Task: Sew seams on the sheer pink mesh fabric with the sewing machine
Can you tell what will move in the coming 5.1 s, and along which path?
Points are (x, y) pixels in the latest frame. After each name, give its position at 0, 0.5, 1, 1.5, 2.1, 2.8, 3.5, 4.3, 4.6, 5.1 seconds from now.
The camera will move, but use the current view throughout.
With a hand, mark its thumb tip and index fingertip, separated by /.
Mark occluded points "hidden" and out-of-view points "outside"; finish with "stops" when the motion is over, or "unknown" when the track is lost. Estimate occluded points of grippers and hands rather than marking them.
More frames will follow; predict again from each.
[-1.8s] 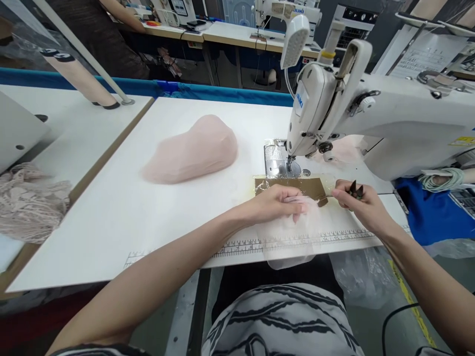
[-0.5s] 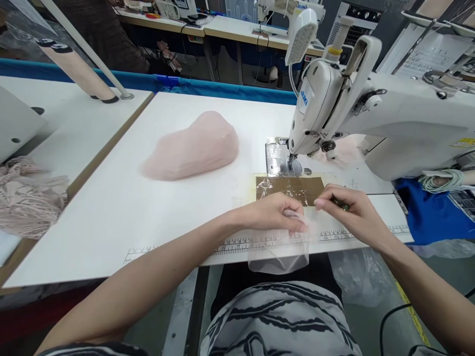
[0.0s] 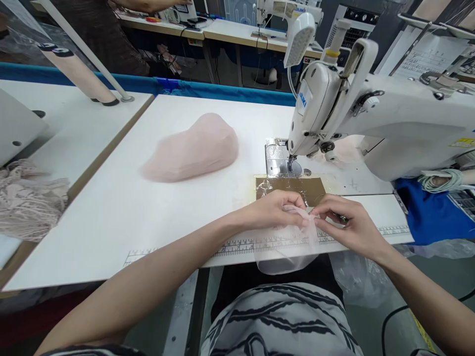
sheer pink mesh fabric piece: (287, 240) (283, 242) (286, 242) (286, 240) (285, 238) (297, 234) (292, 235) (294, 238) (294, 237) (291, 235)
green thread snips with black blades: (338, 218) (336, 200) (343, 196) (336, 205) (348, 201) (349, 219) (372, 206) (366, 217) (355, 219) (355, 230)
left hand: (313, 226)/(306, 219) (305, 239)/(302, 235) (306, 246)/(305, 241) (313, 237)/(301, 246) (313, 228)/(307, 233) (312, 224)/(295, 230) (309, 223)/(297, 232) (317, 210)/(316, 221) (317, 201)/(310, 216) (309, 199)/(308, 211)
right hand: (315, 219)/(309, 220) (315, 200)/(319, 211) (319, 194)/(322, 205) (312, 204)/(313, 214) (315, 205)/(322, 208) (321, 228)/(308, 220) (354, 198)/(353, 206) (339, 216)/(340, 225) (352, 197)/(344, 219) (346, 204)/(350, 229)

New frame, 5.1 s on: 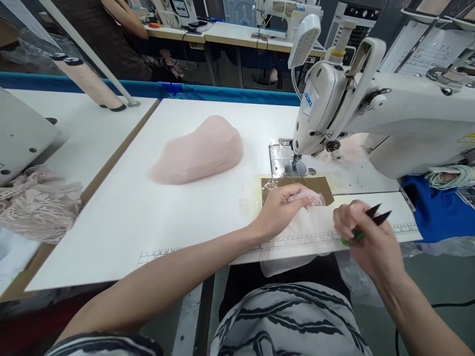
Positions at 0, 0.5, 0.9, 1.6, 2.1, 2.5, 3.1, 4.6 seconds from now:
green thread snips with black blades: (364, 227) (395, 190) (355, 203) (352, 194) (358, 202) (371, 205) (362, 208) (444, 229)
left hand: (316, 198)/(316, 209) (319, 211)/(321, 219) (326, 210)/(316, 220) (324, 220)/(312, 225) (323, 229)/(314, 232) (321, 222)/(317, 229) (325, 209)/(314, 221) (326, 218)/(330, 220)
right hand: (354, 202)/(359, 227) (357, 182)/(357, 198) (326, 203)/(323, 205) (320, 200)/(325, 203) (326, 201)/(329, 206) (340, 199)/(340, 203) (331, 206)/(332, 204) (404, 226)/(396, 220)

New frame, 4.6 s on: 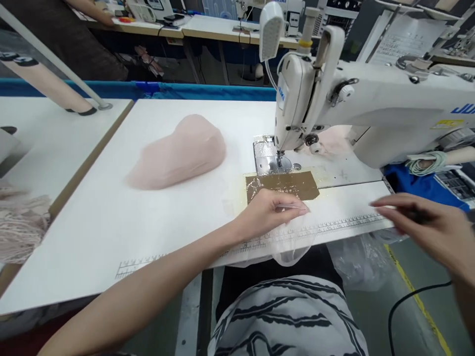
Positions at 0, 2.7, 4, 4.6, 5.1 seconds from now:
sheer pink mesh fabric piece: (278, 233) (276, 228) (276, 217) (274, 198) (279, 192)
green thread snips with black blades: (417, 215) outside (342, 168) stops
left hand: (307, 213)/(312, 214) (302, 204)/(303, 206) (289, 190)/(290, 193) (275, 179)/(274, 178) (285, 191)/(285, 181)
right hand: (382, 215)/(375, 209) (410, 258)/(398, 239) (335, 215)/(332, 206) (288, 181)/(288, 181) (291, 177)/(281, 177)

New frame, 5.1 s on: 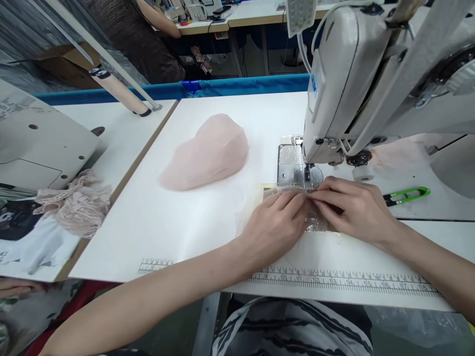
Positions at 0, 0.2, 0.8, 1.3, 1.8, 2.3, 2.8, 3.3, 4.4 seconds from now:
sheer pink mesh fabric piece: (301, 216) (303, 215) (308, 209) (308, 205) (310, 205) (310, 201) (311, 201) (310, 203) (307, 198)
left hand: (309, 218)/(311, 203) (309, 222)/(310, 202) (312, 215)/(314, 195) (311, 207)/(312, 188) (313, 207)/(312, 186) (313, 207)/(310, 185) (312, 205)/(310, 184) (311, 203)/(309, 182) (300, 202)/(305, 189)
right hand: (321, 198)/(307, 194) (332, 193)/(317, 182) (331, 199)/(317, 191) (331, 195)/(319, 185) (332, 194)/(319, 182) (331, 195)/(319, 183) (333, 196)/(318, 183) (332, 191)/(318, 180) (328, 199)/(315, 198)

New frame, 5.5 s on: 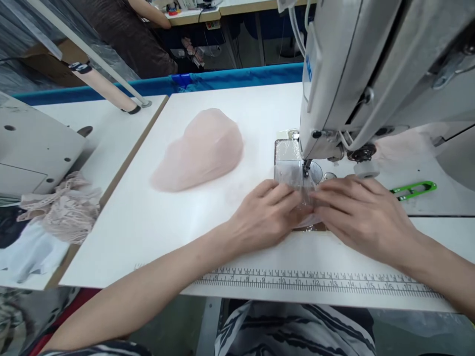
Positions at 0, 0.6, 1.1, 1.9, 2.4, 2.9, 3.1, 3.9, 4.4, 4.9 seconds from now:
sheer pink mesh fabric piece: (297, 193) (297, 189) (296, 183) (297, 177) (294, 178) (292, 175) (292, 171) (293, 170) (292, 170) (298, 174)
left hand: (301, 215)/(312, 209) (299, 224)/(311, 209) (297, 214)/(310, 200) (296, 194)/(310, 181) (294, 210)/(309, 197) (295, 206)/(307, 192) (298, 201)/(307, 188) unknown
right hand: (324, 208)/(318, 214) (326, 208)/(315, 211) (326, 204)/(313, 203) (324, 186)/(313, 184) (325, 197)/(311, 197) (324, 194)/(311, 194) (325, 189)/(311, 188) (317, 194)/(310, 185) (316, 192)/(311, 182) (320, 190)/(310, 179)

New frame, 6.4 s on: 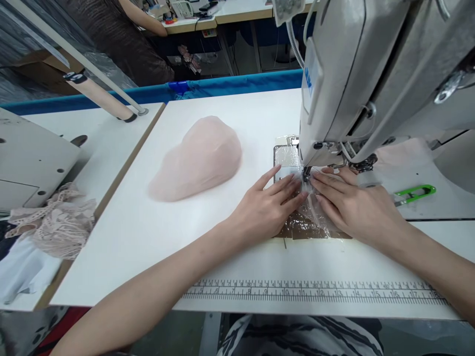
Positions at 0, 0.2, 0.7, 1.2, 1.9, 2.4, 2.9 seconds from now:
left hand: (291, 206)/(307, 194) (291, 206)/(308, 195) (293, 206)/(309, 195) (293, 204)/(310, 194) (296, 203)/(308, 192) (297, 204)/(308, 192) (312, 196)/(306, 188)
right hand: (322, 196)/(311, 180) (320, 196)/(313, 179) (322, 195)/(315, 178) (322, 195)/(316, 177) (318, 223)/(318, 205) (325, 210)/(315, 210) (327, 191)/(331, 204)

